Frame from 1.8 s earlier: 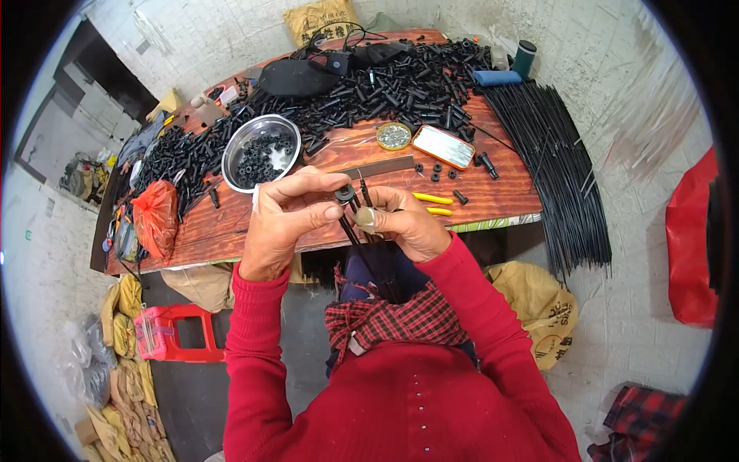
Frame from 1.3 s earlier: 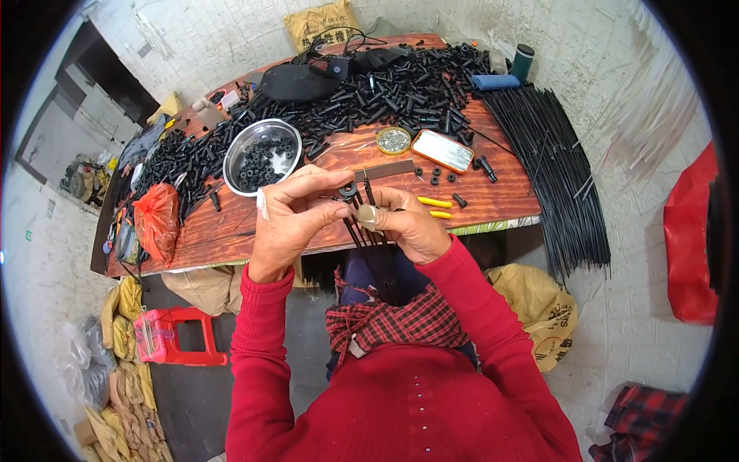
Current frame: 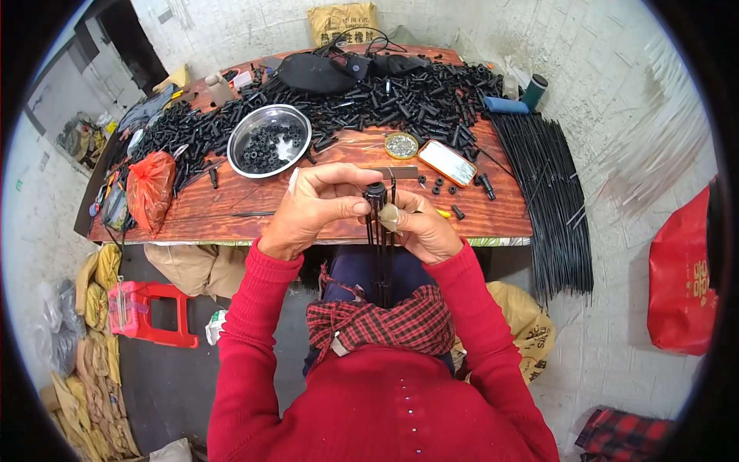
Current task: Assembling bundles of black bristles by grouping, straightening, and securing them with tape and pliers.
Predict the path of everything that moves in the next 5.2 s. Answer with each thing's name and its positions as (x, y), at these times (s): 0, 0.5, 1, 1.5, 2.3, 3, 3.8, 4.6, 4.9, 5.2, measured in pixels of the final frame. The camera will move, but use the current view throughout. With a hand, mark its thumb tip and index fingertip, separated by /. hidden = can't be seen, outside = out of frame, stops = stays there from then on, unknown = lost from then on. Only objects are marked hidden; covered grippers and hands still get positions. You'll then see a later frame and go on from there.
black rib bundle with round cap: (380, 240) (384, 243) (386, 248) (384, 228) (372, 231) (368, 230) (351, 215) (371, 231) (390, 227) (396, 232)
left hand: (368, 210)/(373, 180) (372, 214)/(382, 182) (375, 224)/(379, 189) (373, 190)/(379, 150) (355, 183)/(356, 157) (361, 182)/(359, 151) (335, 171)/(342, 139) (375, 186)/(378, 182) (396, 192)/(397, 188) (398, 194)/(406, 183)
right hand: (385, 211)/(369, 205) (390, 213)/(374, 204) (396, 220)/(375, 215) (380, 199)/(375, 193) (367, 196)/(373, 197) (354, 197)/(370, 200) (361, 225)/(344, 234) (379, 244)/(361, 255) (419, 209)/(420, 185) (403, 202)/(425, 183)

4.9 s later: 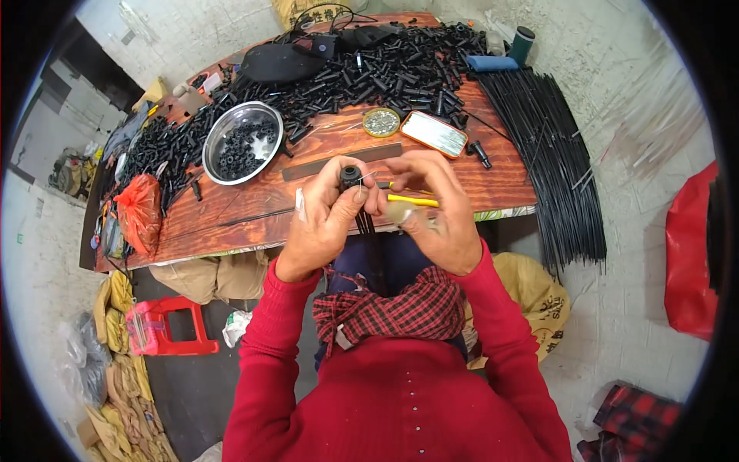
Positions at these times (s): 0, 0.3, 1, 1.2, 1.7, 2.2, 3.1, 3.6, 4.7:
black rib bundle with round cap: (366, 228) (375, 231) (366, 236) (372, 243) (365, 237) (352, 237) (354, 246) (356, 244) (363, 254)
yellow-handled pliers: (402, 194) (402, 194) (402, 194) (402, 195) (405, 187) (397, 210) (400, 211) (394, 218) (414, 240)
left hand: (366, 188)/(370, 181) (373, 187)/(380, 173) (349, 182)/(369, 172) (351, 185)/(379, 182) (350, 179)/(370, 180) (348, 182)/(361, 151) (354, 194)/(377, 177) (359, 195)/(381, 169) (366, 206)/(387, 177)
right hand: (396, 204)/(397, 172) (376, 197)/(399, 171) (413, 196)/(414, 181) (419, 206)/(424, 188) (414, 191)/(427, 185) (429, 221)/(416, 224) (455, 218)/(452, 197) (452, 238)/(443, 212) (468, 195)/(458, 266)

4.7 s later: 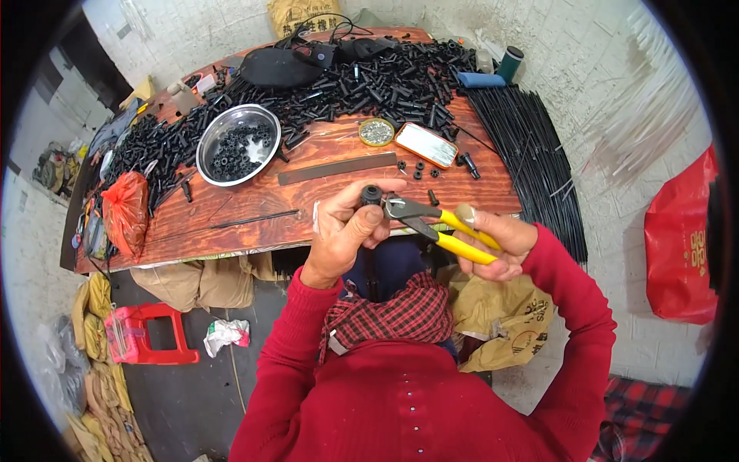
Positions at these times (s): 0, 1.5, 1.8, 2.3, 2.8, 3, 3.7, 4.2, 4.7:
black rib bundle with round cap: (371, 252) (375, 244) (376, 241) (372, 239) (363, 244) (361, 242) (348, 217) (342, 204) (339, 200)
yellow-handled pliers: (440, 226) (438, 209) (435, 206) (429, 215) (410, 229) (420, 225) (406, 133) (368, 136) (368, 133)
left hand: (378, 205)/(392, 180) (376, 191)/(391, 169) (372, 190)/(389, 168) (363, 191)/(389, 172) (336, 192)/(375, 172) (328, 190)/(367, 167) (321, 169)/(333, 169) (316, 168)/(328, 163) (302, 162)/(329, 159)
right hand: (464, 198)/(456, 263) (455, 237)/(430, 221) (456, 231)/(435, 229) (436, 231)/(429, 242) (411, 242)/(413, 266) (424, 238)/(419, 254) (401, 148)/(407, 145) (382, 140)/(381, 138) (380, 140)/(383, 136)

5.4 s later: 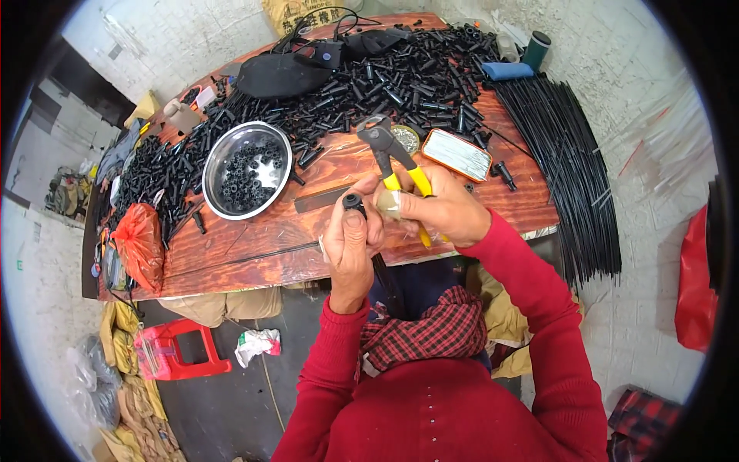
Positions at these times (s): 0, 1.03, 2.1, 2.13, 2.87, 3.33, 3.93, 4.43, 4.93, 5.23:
black rib bundle with round cap: (375, 259) (394, 295) (396, 294) (396, 293) (395, 289) (393, 294) (382, 279) (390, 289) (385, 285) (379, 240)
yellow-handled pliers: (400, 172) (421, 199) (451, 242) (450, 242) (448, 241) (448, 242) (425, 220) (439, 218) (430, 214) (451, 213)
left hand: (347, 210)/(364, 176) (376, 244)/(380, 199) (373, 246)/(401, 215) (373, 246)/(400, 216) (376, 232)/(391, 206) (373, 241)/(390, 216) (345, 224)/(365, 186) (349, 234)/(385, 206) (350, 227)/(376, 191) (393, 276)/(397, 253)
right hand: (386, 197)/(376, 203) (399, 231)/(388, 230) (451, 261)/(450, 265) (451, 261)/(450, 265) (442, 259)/(453, 266) (445, 261)/(451, 273) (426, 240)/(435, 230) (445, 242)/(455, 223) (432, 237)/(442, 227) (449, 226)/(455, 217)

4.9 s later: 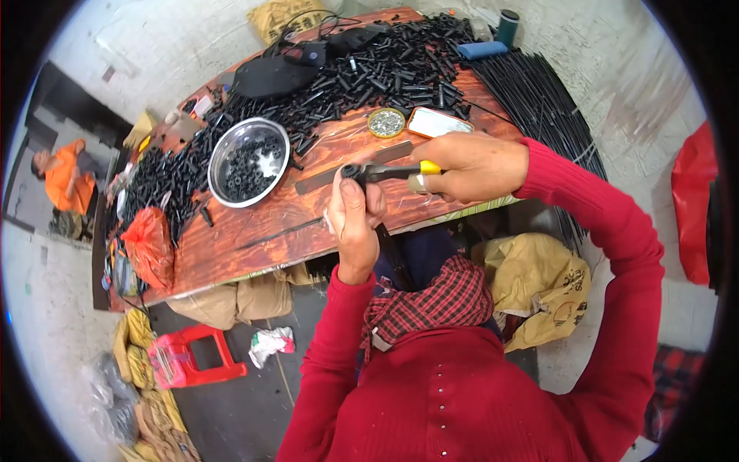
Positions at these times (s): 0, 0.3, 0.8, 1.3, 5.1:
black rib bundle with round cap: (382, 234) (375, 208) (407, 191) (400, 172) (209, 232)
yellow-handled pliers: (418, 170) (442, 179) (418, 191) (414, 192) (420, 192)
left hand: (346, 180)/(367, 153) (392, 239)/(395, 220) (416, 248)/(414, 226) (416, 245)/(417, 220) (223, 251)/(205, 240)
right hand: (422, 188)/(431, 181) (442, 191)/(447, 183) (429, 195)/(420, 172) (431, 198)/(422, 177) (683, 292)/(672, 287)

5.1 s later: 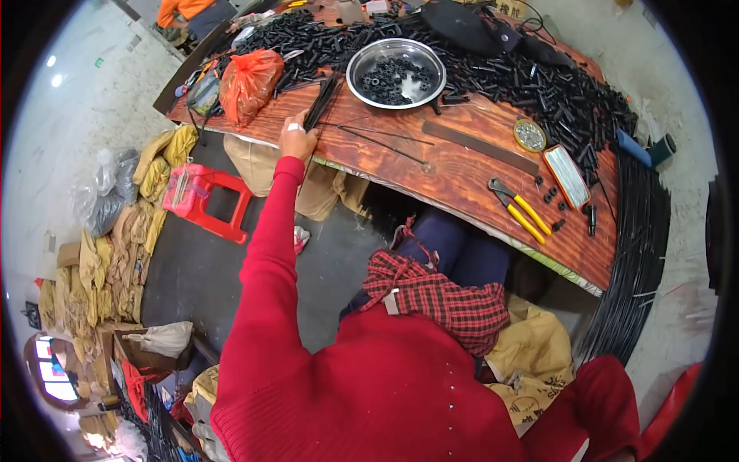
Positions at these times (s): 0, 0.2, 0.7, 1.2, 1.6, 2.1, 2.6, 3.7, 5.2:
black rib bundle with round cap: (320, 105) (329, 104) (325, 104) (339, 127) stops
bunch of long black rods: hidden hidden hidden hidden hidden (628, 263) (633, 267) (620, 258) (660, 248)
left hand: (318, 129)/(310, 109) (322, 129)/(316, 110) (318, 129)/(310, 111) (360, 107)/(367, 93) (482, 200)/(494, 200) (479, 200)/(489, 202) (479, 202)/(488, 205) stops

